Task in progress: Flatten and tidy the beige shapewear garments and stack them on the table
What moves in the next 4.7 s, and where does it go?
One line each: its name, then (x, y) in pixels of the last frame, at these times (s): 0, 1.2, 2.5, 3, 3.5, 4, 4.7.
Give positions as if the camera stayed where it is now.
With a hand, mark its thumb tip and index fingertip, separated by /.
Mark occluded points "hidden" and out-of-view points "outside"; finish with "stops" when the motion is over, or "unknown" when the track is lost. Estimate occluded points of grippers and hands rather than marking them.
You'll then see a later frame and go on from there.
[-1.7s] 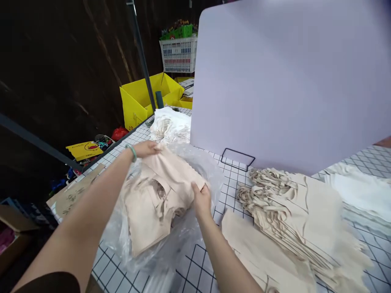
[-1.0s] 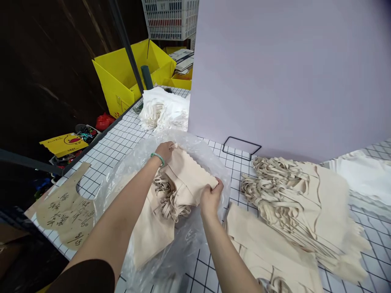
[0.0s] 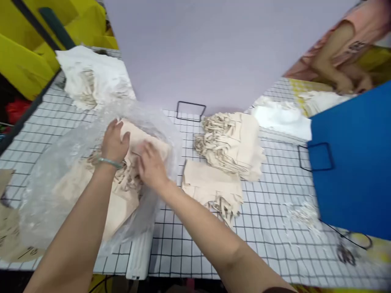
beige shapewear garment: (213, 184) (273, 230) (243, 244) (240, 233) (248, 252) (245, 244) (238, 241)
beige shapewear garment: hidden hidden (223, 198) (223, 198) (223, 198) (223, 198) (220, 184)
left hand: (135, 134)/(131, 124) (211, 206)/(211, 206) (230, 266)/(224, 253) (264, 260)/(264, 240) (237, 292)/(227, 292) outside/(222, 283) (211, 176)/(211, 167)
right hand: (142, 162)/(142, 149) (376, 271)/(363, 256) (271, 252)/(267, 236) outside/(262, 291) (268, 292)/(264, 283) (224, 264)/(214, 244) (235, 178)/(236, 179)

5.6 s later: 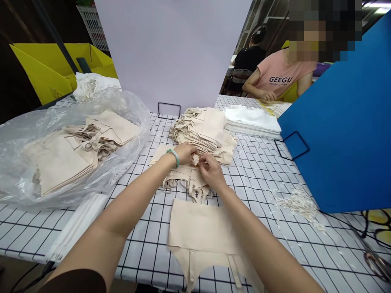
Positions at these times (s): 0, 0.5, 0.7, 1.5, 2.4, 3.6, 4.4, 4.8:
beige shapewear garment: (191, 168) (195, 166) (196, 165) (195, 160) (279, 163) (213, 233) (215, 245) (242, 245)
left hand: (190, 160)/(197, 156) (192, 166)/(191, 165) (190, 157)/(190, 160) (192, 159)/(191, 157) (184, 158)/(174, 147) (179, 211)/(177, 210) (183, 227)/(186, 229) (198, 281)/(202, 251)
right hand: (202, 164)/(199, 161) (203, 167)/(202, 159) (207, 163)/(205, 159) (200, 158)/(200, 157) outside (253, 226)/(255, 214) (206, 228)/(200, 227) (252, 217)/(247, 224)

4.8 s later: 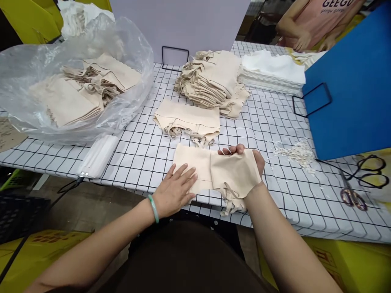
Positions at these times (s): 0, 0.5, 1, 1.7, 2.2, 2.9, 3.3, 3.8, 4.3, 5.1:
beige shapewear garment: (233, 173) (211, 176) (209, 172) (212, 167) (214, 169) (216, 168) (215, 168) (216, 169) (232, 175) (228, 248)
left hand: (194, 194)/(199, 178) (177, 181)/(180, 169) (168, 174)/(173, 168) (175, 154)/(174, 146) (179, 151)/(173, 148) (175, 150)/(172, 155) (174, 150)/(173, 155) (179, 149)/(172, 150) (182, 161)/(184, 153) (174, 190)/(167, 179)
right hand: (248, 149)/(241, 155) (202, 161)/(198, 163) (180, 150)/(175, 144) (242, 158)/(246, 161) (243, 158)/(244, 161) (240, 160)/(243, 165) (243, 158)/(244, 164) (241, 156)/(245, 158) (256, 164)/(260, 158) (268, 205)/(268, 191)

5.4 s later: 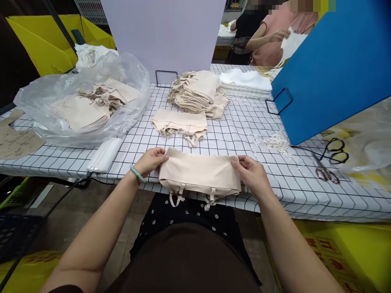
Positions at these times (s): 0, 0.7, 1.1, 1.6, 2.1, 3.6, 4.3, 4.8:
beige shapewear garment: (199, 171) (199, 156) (200, 155) (192, 154) (201, 154) (195, 140) hidden hidden
beige shapewear garment: (180, 123) (180, 123) (180, 123) (180, 123) (180, 123) (186, 94) (213, 156) (201, 159)
left hand: (173, 158)/(167, 156) (178, 145)/(181, 138) (191, 157)/(188, 143) (178, 154)/(177, 142) (182, 192)/(188, 178) (165, 105)/(167, 105) (175, 137)/(172, 138) (174, 145)/(171, 147)
right hand: (230, 159)/(231, 160) (219, 147)/(222, 135) (210, 153)/(213, 141) (198, 156)/(200, 142) (181, 161)/(177, 150) (204, 66)/(203, 67) (256, 131)/(256, 134) (230, 150)/(231, 146)

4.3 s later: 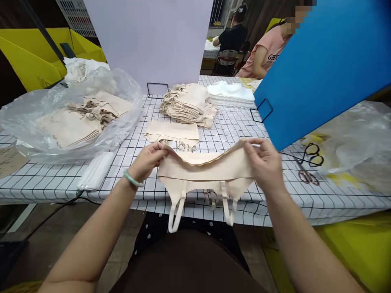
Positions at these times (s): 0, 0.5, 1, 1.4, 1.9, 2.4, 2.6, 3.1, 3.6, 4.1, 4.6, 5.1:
beige shapewear garment: (206, 169) (195, 169) (194, 165) (196, 167) (192, 166) (188, 163) (188, 163) (188, 163) (188, 163) (188, 163) hidden hidden
beige shapewear garment: (172, 132) (172, 132) (172, 132) (172, 132) (172, 132) (175, 133) (179, 131) (154, 109) (78, 197) (178, 192) (196, 170) (194, 169)
left hand: (169, 151)/(166, 151) (169, 157)/(165, 159) (168, 157)/(168, 152) (184, 167)/(181, 153) (177, 171)/(177, 157) (156, 126)/(153, 120) (168, 124)/(169, 115) (138, 112)/(138, 118) unknown
right hand: (243, 143)/(244, 145) (222, 159)/(223, 155) (221, 159)/(220, 151) (206, 161)/(209, 151) (206, 162)/(208, 152) (194, 125)/(195, 128) (191, 123)/(192, 125) (167, 90)/(174, 99) (97, 150)/(114, 155) (247, 163)/(252, 161) (225, 155)/(230, 155) (221, 158)/(224, 153)

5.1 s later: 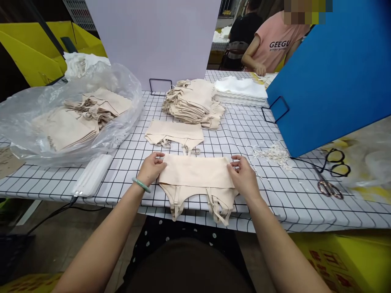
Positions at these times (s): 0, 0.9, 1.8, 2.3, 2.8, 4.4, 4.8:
beige shapewear garment: (175, 133) (175, 133) (175, 133) (175, 133) (175, 133) (182, 119) (188, 93)
left hand: (170, 164)/(165, 156) (192, 172)/(190, 157) (221, 178)/(219, 163) (176, 218)/(174, 220) (170, 233)/(173, 235) unknown
right hand: (228, 164)/(231, 158) (220, 172)/(219, 161) (229, 230)/(231, 228) (174, 183)/(168, 168) (170, 182)/(164, 167) (186, 109)/(189, 109) (220, 56)/(227, 56)

